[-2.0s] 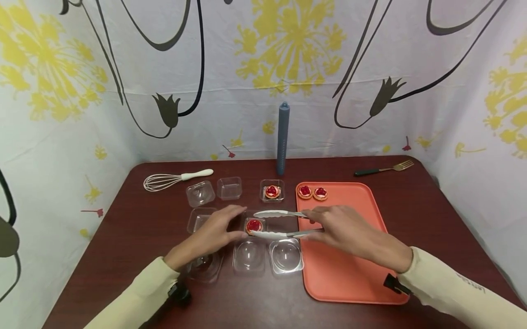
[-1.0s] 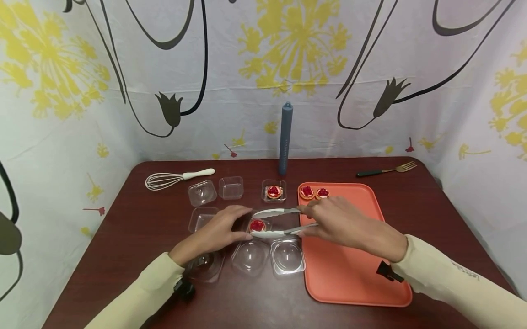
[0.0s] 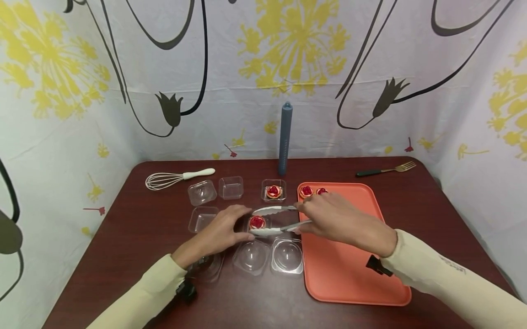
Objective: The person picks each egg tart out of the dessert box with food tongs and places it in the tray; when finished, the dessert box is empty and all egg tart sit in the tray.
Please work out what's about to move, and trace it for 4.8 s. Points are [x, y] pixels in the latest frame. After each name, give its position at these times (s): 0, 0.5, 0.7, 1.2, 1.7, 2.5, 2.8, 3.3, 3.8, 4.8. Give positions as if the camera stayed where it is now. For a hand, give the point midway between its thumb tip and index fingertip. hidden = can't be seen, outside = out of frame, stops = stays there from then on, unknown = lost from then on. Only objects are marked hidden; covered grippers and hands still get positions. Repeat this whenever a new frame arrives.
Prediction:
metal food tongs with white tips: [292, 219] [291, 219] [291, 216] [314, 203] [342, 200] [371, 203] [372, 203] [371, 201] [371, 196] [336, 193]
egg tart with red topping: [257, 223] [258, 221] [258, 218] [280, 200] [310, 192] [339, 194] stops
right hand: [304, 224] [299, 222] [301, 221] [325, 210] [355, 208] [383, 208] [384, 208] [383, 205] [383, 202] [341, 195]

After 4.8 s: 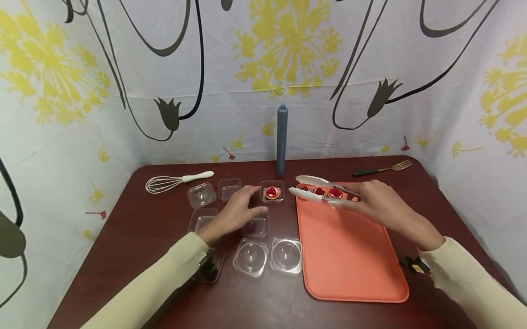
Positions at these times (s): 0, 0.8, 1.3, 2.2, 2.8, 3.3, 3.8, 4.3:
metal food tongs with white tips: [332, 192] [317, 192] [309, 191] [300, 187] [298, 187] [301, 187] [305, 187] [324, 183]
egg tart with red topping: [273, 193] [273, 193] [273, 193] [273, 193] [271, 190] [272, 189] [274, 187] [291, 179]
right hand: [337, 194] [324, 194] [316, 194] [313, 198] [309, 198] [314, 198] [314, 190] [334, 186]

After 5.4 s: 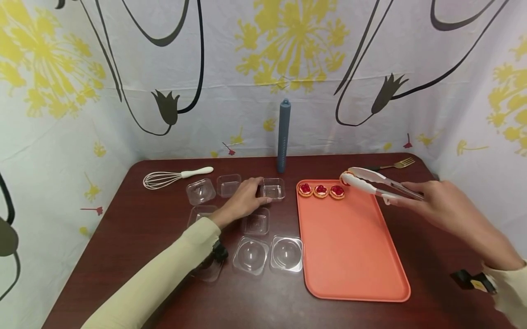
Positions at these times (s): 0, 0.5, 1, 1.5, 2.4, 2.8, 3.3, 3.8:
metal food tongs with white tips: [384, 187] [390, 196] [390, 201] [388, 200] [393, 200] [394, 199] [403, 201] [412, 207]
egg tart with red topping: [347, 177] [353, 187] [352, 193] stops
right hand: [398, 192] [404, 202] [403, 209] [400, 206] [405, 209] [407, 216] [414, 218] [424, 223]

